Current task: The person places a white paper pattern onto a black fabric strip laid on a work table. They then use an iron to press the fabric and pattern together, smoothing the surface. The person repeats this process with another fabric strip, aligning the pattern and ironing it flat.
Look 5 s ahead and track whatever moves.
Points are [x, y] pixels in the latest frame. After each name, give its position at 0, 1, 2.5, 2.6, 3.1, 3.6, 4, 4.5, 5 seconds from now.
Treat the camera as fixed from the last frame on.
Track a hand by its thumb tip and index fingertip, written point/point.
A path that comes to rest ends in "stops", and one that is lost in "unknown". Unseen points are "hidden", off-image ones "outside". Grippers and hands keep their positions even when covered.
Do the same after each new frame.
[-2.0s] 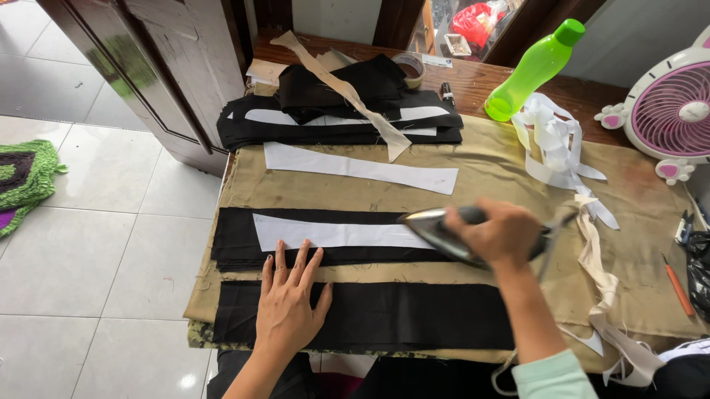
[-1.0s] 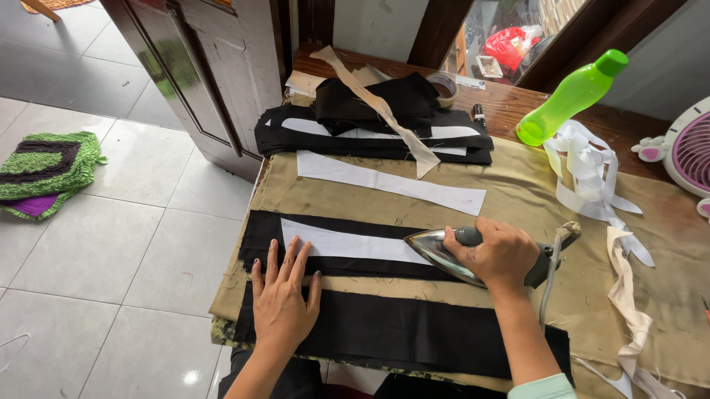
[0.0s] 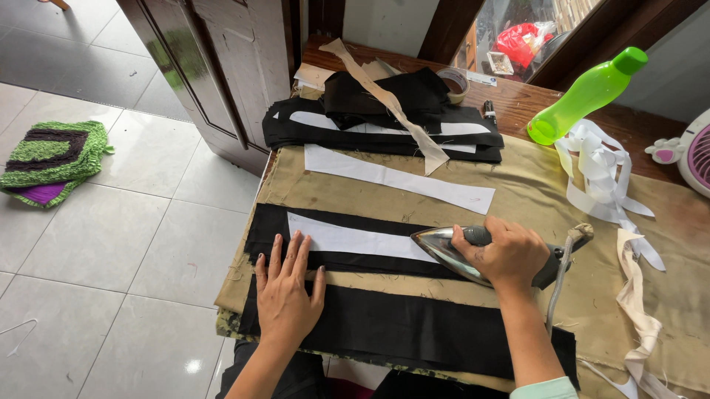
grey electric iron: [488, 255] [487, 254] [486, 255] [486, 256] [487, 255] [486, 256] [482, 255] [444, 253] [443, 251]
left hand: [321, 270]/[307, 235] [313, 267]/[309, 233] [307, 263]/[308, 233] [306, 263]/[307, 233] [306, 263]/[306, 233] [305, 262]/[306, 233] [300, 260]/[300, 233] stops
right hand: [459, 223]/[490, 245] [461, 225]/[492, 246] [460, 228]/[492, 247] [460, 228]/[491, 246] [460, 228]/[491, 246] [461, 228]/[492, 247] [451, 230]/[482, 245] [415, 225]/[447, 243] [413, 225]/[446, 244]

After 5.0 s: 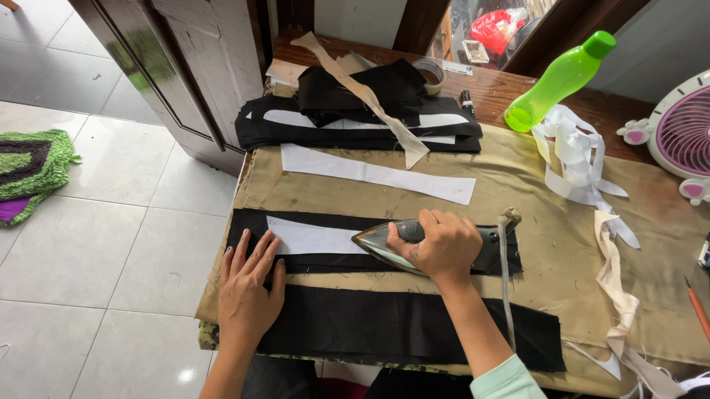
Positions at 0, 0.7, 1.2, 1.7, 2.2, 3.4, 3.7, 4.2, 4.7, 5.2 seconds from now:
grey electric iron: [425, 246] [425, 245] [426, 245] [425, 245] [425, 245] [425, 245] [425, 245] [374, 240] [352, 240] [351, 240]
left hand: [280, 265]/[278, 236] [280, 265]/[277, 236] [280, 265]/[278, 236] [279, 265]/[277, 236] [279, 265]/[277, 236] [277, 265]/[275, 238] [273, 264]/[271, 240] [244, 261]/[229, 240] [238, 263]/[222, 243] [237, 264]/[221, 245]
right hand: [394, 221]/[427, 238] [393, 221]/[428, 238] [394, 221]/[427, 238] [393, 222]/[427, 238] [393, 221]/[427, 238] [393, 221]/[427, 239] [393, 221]/[426, 238] [329, 223]/[363, 229] [310, 216]/[346, 230] [310, 216]/[346, 230]

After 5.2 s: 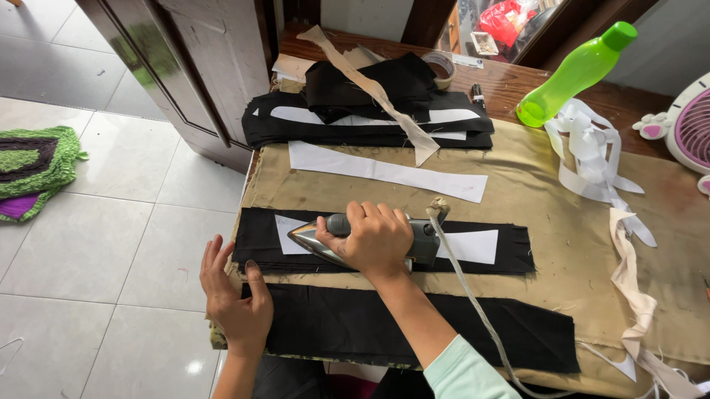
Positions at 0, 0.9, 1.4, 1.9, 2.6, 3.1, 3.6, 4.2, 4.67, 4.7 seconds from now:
grey electric iron: [364, 241] [364, 240] [365, 240] [364, 241] [358, 241] [312, 242] stops
left hand: [248, 265]/[232, 245] [245, 266]/[231, 246] [245, 267]/[230, 247] [242, 269]/[225, 248] [210, 285]/[200, 273] [205, 293]/[196, 277] stops
right hand: [321, 216]/[358, 230] [321, 216]/[358, 231] [321, 216]/[358, 231] [321, 216]/[358, 231] [312, 219]/[350, 231] [262, 225]/[302, 237] stops

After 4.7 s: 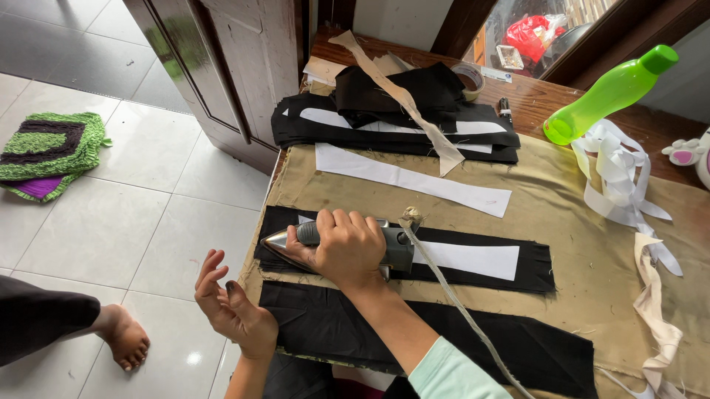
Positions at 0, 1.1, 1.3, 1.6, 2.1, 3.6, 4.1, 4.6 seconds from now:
grey electric iron: [338, 246] [312, 221] [313, 221] [312, 221] [314, 221] [593, 289] [628, 287] [628, 287]
black fabric strip: [420, 335] [420, 335] [420, 335] [420, 335] [420, 335] [454, 345] [450, 355] [401, 351]
left hand: [231, 285]/[227, 273] [228, 285]/[226, 275] [228, 286]/[225, 276] [228, 286]/[226, 276] [238, 285]/[235, 271] [301, 344]/[295, 343] [322, 372]/[352, 389] [216, 323]/[209, 346]
right hand: [292, 225]/[330, 239] [265, 191]/[302, 202] [264, 191]/[303, 202] [264, 191]/[303, 202] [267, 191]/[302, 198] [573, 240]/[605, 266] [620, 256]/[657, 236] [544, 393]/[540, 381]

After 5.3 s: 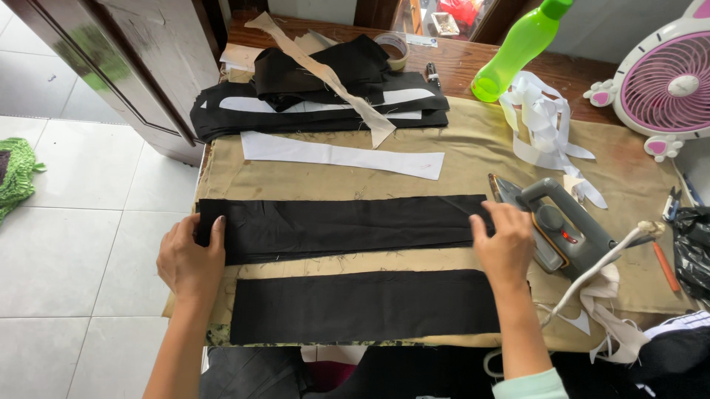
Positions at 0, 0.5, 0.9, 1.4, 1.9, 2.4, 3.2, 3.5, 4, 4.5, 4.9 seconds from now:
black fabric strip: [346, 226] [338, 225] [335, 236] stops
white collar pattern piece: [343, 155] [343, 155] [344, 155] [278, 234] [339, 267] [355, 220] [353, 221] stops
left hand: [221, 220]/[202, 222] [216, 219]/[193, 213] [185, 226]/[168, 208] [284, 309]/[331, 263] [262, 284]/[268, 305] [271, 232]/[242, 209] [249, 237]/[225, 217] [328, 267]/[310, 228] [323, 269]/[308, 233] stops
right hand: [472, 218]/[483, 203] [452, 239]/[465, 226] [417, 164]/[439, 173] [326, 305]/[329, 255] [477, 245]/[476, 238] [439, 215]/[461, 198] [446, 213]/[467, 196] [445, 213]/[466, 199] [446, 213]/[465, 202] [468, 221]/[472, 212] [405, 262]/[422, 226]

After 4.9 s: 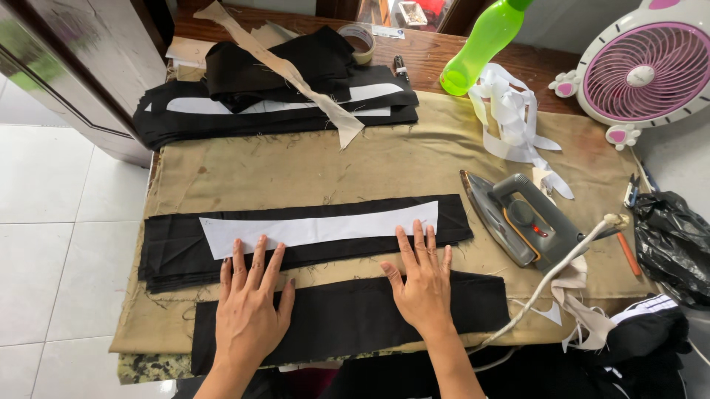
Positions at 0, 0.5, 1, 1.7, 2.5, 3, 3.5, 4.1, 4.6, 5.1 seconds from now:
right hand: [383, 267]/[398, 227] [384, 267]/[396, 231] [384, 269]/[396, 232] [384, 268]/[396, 232] [382, 267]/[391, 233] [388, 265]/[400, 234] [495, 179]/[499, 179] [439, 227]/[434, 234] [426, 272]/[438, 237] [432, 221]/[435, 218]

